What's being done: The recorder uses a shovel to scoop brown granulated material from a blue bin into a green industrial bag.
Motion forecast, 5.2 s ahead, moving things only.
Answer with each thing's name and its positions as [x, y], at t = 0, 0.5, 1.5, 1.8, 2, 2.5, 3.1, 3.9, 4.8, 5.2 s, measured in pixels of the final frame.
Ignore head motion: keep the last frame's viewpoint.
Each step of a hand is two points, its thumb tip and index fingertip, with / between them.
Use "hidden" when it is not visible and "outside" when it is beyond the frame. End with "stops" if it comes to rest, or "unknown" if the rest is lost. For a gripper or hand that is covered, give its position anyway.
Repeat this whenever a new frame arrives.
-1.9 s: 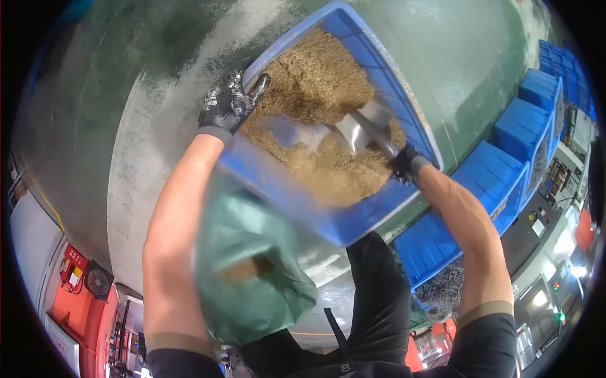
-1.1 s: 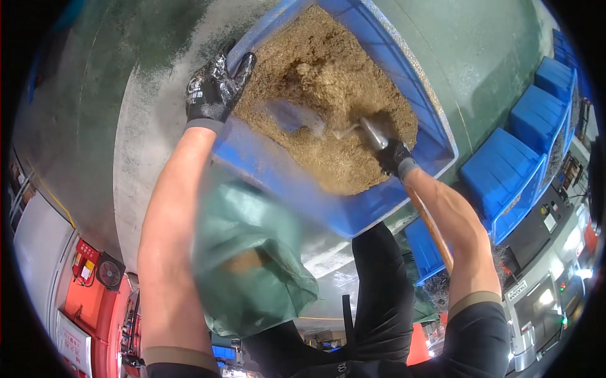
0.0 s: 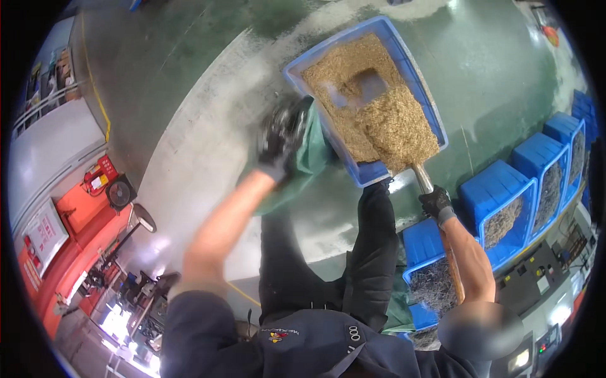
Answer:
metal shovel with wooden handle: [417, 168] [437, 167] [372, 188] [350, 167] [355, 173] [360, 173] [449, 127] [418, 115] [408, 128] [385, 131]
green woven bag: [301, 156] [290, 159] [275, 158] [256, 167] [247, 170] [246, 170] [271, 170] [278, 175] stops
left hand: [304, 120]/[297, 102] [354, 179]/[346, 173] [251, 185]/[255, 185] [244, 196]/[247, 190] [232, 191]/[239, 188] [235, 193]/[240, 186] [235, 206]/[239, 201] [244, 237]/[233, 224] [243, 249]/[234, 238] [244, 237]/[234, 227]
right hand: [422, 197]/[425, 195] [444, 201]/[448, 199] [386, 224]/[392, 218] [361, 206]/[369, 201] [365, 213]/[375, 207] [361, 207]/[375, 198] [464, 151]/[468, 146] [437, 118]/[437, 115] [419, 127]/[423, 127] [369, 127]/[366, 122]

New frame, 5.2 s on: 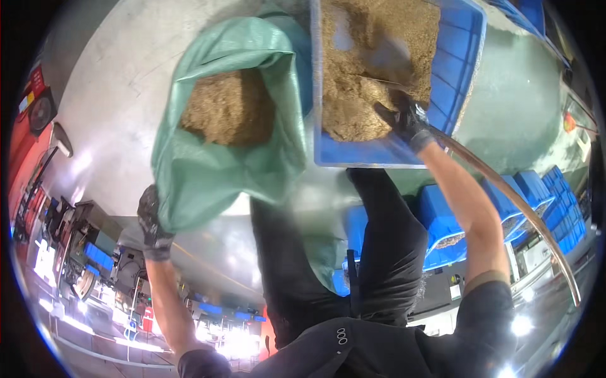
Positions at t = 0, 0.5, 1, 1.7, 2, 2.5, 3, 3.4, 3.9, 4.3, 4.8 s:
metal shovel with wooden handle: [402, 115] [408, 120] [408, 120] [408, 120] [408, 120] [408, 120] [408, 120] [408, 120] [408, 113] [417, 110] [415, 114]
green woven bag: [232, 121] [222, 116] [207, 124] [232, 122] [222, 128] [231, 129] [238, 122] [238, 129] stops
left hand: [169, 203]/[157, 187] [169, 145]/[156, 127] [133, 152]/[137, 143] [145, 143]/[148, 128] [170, 130]/[171, 131] [158, 139]/[161, 135] [170, 128]/[170, 118] [112, 204]/[105, 180] [319, 154]/[316, 143] [335, 146]/[325, 142] [351, 149]/[336, 142]
right hand: [395, 106]/[390, 96] [270, 60]/[276, 59] [304, 94]/[308, 80] [268, 223]/[272, 196] [264, 88]/[270, 57] [313, 146]/[321, 134] [288, 172]/[289, 138] [421, 156]/[439, 140] [462, 145]/[461, 144] [458, 137]/[458, 135] [432, 123]/[433, 119]

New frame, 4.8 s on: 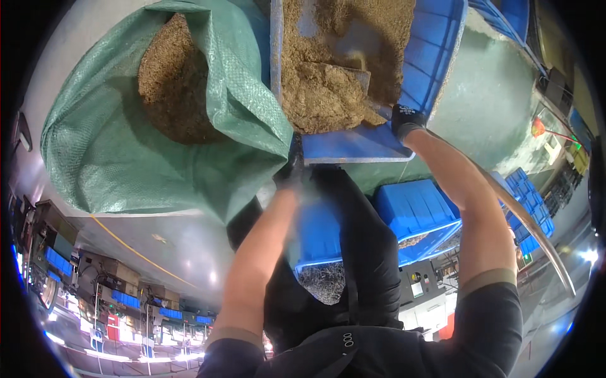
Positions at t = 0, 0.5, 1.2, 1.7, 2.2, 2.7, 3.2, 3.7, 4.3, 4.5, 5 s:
metal shovel with wooden handle: [377, 108] [374, 105] [386, 109] [431, 137] [449, 194] [350, 134] [349, 205] [382, 187] [346, 154] [329, 145] [303, 84]
green woven bag: [169, 109] [169, 109] [169, 109] [181, 102] [178, 115] [176, 108] [162, 106] [169, 118] stops
blue bin of brown granules: [360, 71] [360, 71] [360, 71] [360, 71] [360, 71] [360, 71] [360, 71] [360, 71] [360, 71] [381, 34] [367, 19]
left hand: [304, 141]/[287, 133] [307, 145]/[284, 132] [245, 205]/[238, 188] [177, 165]/[180, 159] [169, 195]/[176, 192] [204, 199]/[211, 189] [191, 195]/[200, 191] [165, 226]/[168, 214] outside outside outside
right hand: [397, 117]/[397, 113] [393, 117]/[395, 114] [401, 134]/[402, 130] [440, 185]/[443, 179] [452, 268]/[460, 255] [388, 231]/[404, 233] [379, 325]/[399, 324] [384, 257]/[385, 264] [364, 192]/[363, 195] [344, 183]/[345, 181] [308, 109]/[307, 115]

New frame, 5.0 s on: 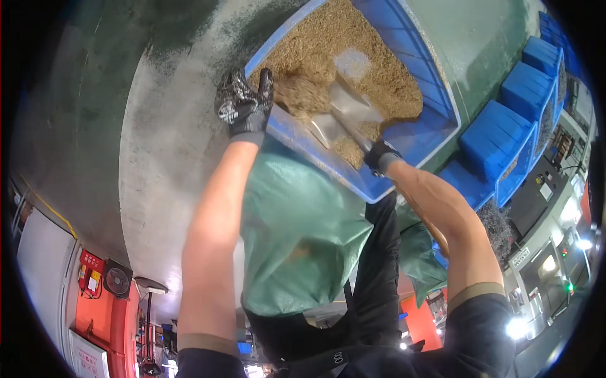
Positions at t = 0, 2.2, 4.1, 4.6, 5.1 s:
metal shovel with wooden handle: [350, 128] [416, 254] [491, 155] [379, 101] [440, 112]
green woven bag: [298, 236] [304, 237] [295, 250] stops
blue bin of brown granules: [350, 94] [364, 88] stops
left hand: [272, 72]/[245, 63] [260, 274]/[256, 266] [394, 298]/[386, 294] [416, 233]/[411, 230] [482, 175]/[478, 167]
right hand: [369, 153]/[372, 154] [445, 283]/[450, 272] [535, 155]/[534, 147] [450, 60]/[427, 59] [518, 93]/[524, 78]

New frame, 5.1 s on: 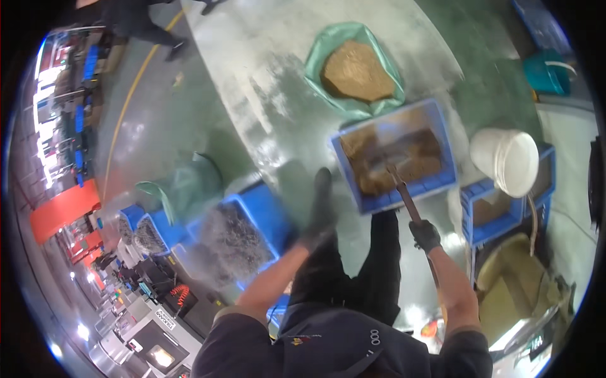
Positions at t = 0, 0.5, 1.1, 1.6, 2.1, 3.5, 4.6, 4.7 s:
metal shovel with wooden handle: [396, 178] [358, 161] [357, 167] [362, 178] [394, 156] [393, 165] [398, 168] [401, 166]
blue bin of brown granules: [396, 156] [396, 156] [396, 156] [396, 156] [396, 156] [374, 151] [379, 149] [379, 149]
left hand: [329, 225]/[334, 221] [293, 236]/[295, 229] [272, 233]/[274, 230] [267, 235]/[269, 234] [300, 225]/[301, 224] [339, 163]/[322, 161] [330, 171]/[318, 167] [326, 168]/[317, 163]
right hand: [411, 223]/[415, 231] [373, 199]/[379, 204] [365, 206]/[373, 211] [373, 217]/[379, 228] [429, 206]/[433, 205] [410, 164]/[412, 163] [421, 168]/[420, 167] [426, 168]/[426, 168]

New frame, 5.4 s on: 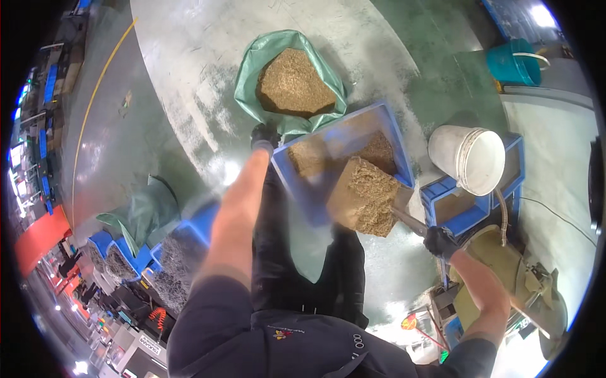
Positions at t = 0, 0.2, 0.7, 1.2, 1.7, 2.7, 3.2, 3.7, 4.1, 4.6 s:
metal shovel with wooden handle: [398, 214] [400, 220] [378, 152] [360, 116] [375, 127] [353, 229] [346, 204] [349, 207] [334, 196] [325, 189]
green woven bag: [290, 83] [304, 94] [298, 83] [304, 99] [304, 96] [295, 96] stops
blue bin of brown granules: [343, 159] [343, 159] [343, 159] [343, 159] [343, 159] [343, 159] [360, 168] [353, 181] [348, 177] [349, 172]
left hand: [283, 123]/[277, 127] [290, 140]/[283, 142] [284, 144]/[279, 146] [295, 152]/[294, 155] [297, 154]/[296, 155] [276, 187]/[279, 188] [293, 167]/[292, 148] [282, 160]/[277, 147] [277, 162]/[273, 152] [286, 166]/[285, 154]
right hand: [428, 238]/[429, 242] [432, 242]/[431, 245] [406, 187]/[413, 186] [395, 133]/[403, 135] [417, 148]/[428, 149] [360, 263]/[360, 264] [355, 228]/[356, 226] [353, 223]/[354, 224] [341, 216]/[340, 219] [329, 212]/[329, 214]

